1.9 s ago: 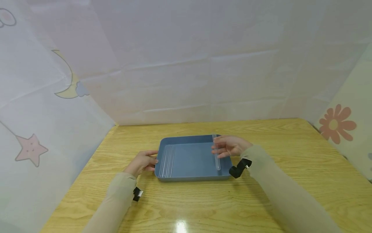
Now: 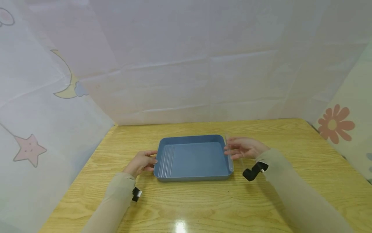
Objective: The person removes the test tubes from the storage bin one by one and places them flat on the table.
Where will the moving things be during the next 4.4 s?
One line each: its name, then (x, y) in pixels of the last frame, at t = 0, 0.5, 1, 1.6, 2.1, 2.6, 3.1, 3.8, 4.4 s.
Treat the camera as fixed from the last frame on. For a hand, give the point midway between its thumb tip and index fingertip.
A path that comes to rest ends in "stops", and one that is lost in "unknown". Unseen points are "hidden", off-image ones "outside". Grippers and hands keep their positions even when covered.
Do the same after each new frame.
clear test tube: (229, 153) (237, 155) (242, 157) (250, 159) (254, 161) (255, 162) (254, 162) (253, 164) (251, 163)
right hand: (233, 141) (238, 143) (243, 144) (250, 146) (254, 149) (254, 152) (254, 153) (254, 154) (257, 151)

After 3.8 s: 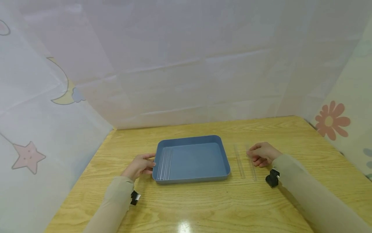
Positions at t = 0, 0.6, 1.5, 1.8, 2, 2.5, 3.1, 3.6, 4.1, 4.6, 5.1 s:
right hand: (252, 153) (255, 150) (247, 140) (239, 138) (233, 138) (225, 139) (214, 142) (207, 144) (202, 147) (196, 149) (193, 149)

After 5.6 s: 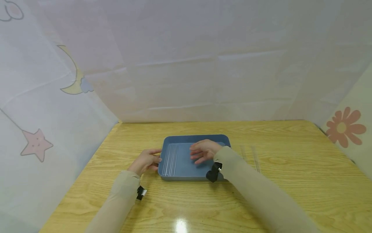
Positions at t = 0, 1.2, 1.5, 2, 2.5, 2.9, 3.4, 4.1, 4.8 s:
clear test tube: (175, 160) (175, 160) (175, 160) (175, 160) (173, 160) (173, 160) (174, 159) (181, 155) (188, 152)
right hand: (195, 148) (184, 150) (183, 151) (180, 151) (177, 154) (176, 155) (178, 154) (184, 149) (192, 145)

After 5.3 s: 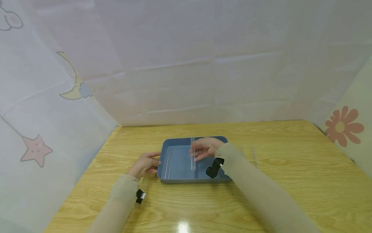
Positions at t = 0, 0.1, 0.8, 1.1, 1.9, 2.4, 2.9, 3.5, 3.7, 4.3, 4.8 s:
clear test tube: (193, 153) (194, 153) (201, 152) (204, 152) (212, 151) (216, 150) (219, 151) (225, 150) (227, 150) (231, 150) (237, 150)
right hand: (195, 145) (196, 144) (204, 144) (207, 144) (215, 140) (219, 140) (223, 141) (228, 141) (230, 141) (234, 141) (240, 140)

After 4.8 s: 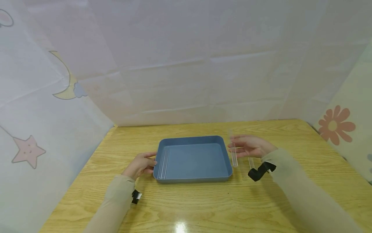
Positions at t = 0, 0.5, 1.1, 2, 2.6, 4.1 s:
clear test tube: (233, 149) (240, 149) (245, 150) (255, 152) (260, 155) (269, 161)
right hand: (235, 140) (241, 140) (246, 140) (254, 142) (259, 145) (270, 152)

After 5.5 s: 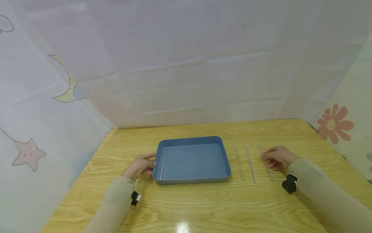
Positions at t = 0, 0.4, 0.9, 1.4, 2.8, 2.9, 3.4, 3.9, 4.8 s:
right hand: (266, 158) (269, 157) (271, 154) (265, 148) (232, 141) (232, 141) (226, 143) (219, 144) (210, 145)

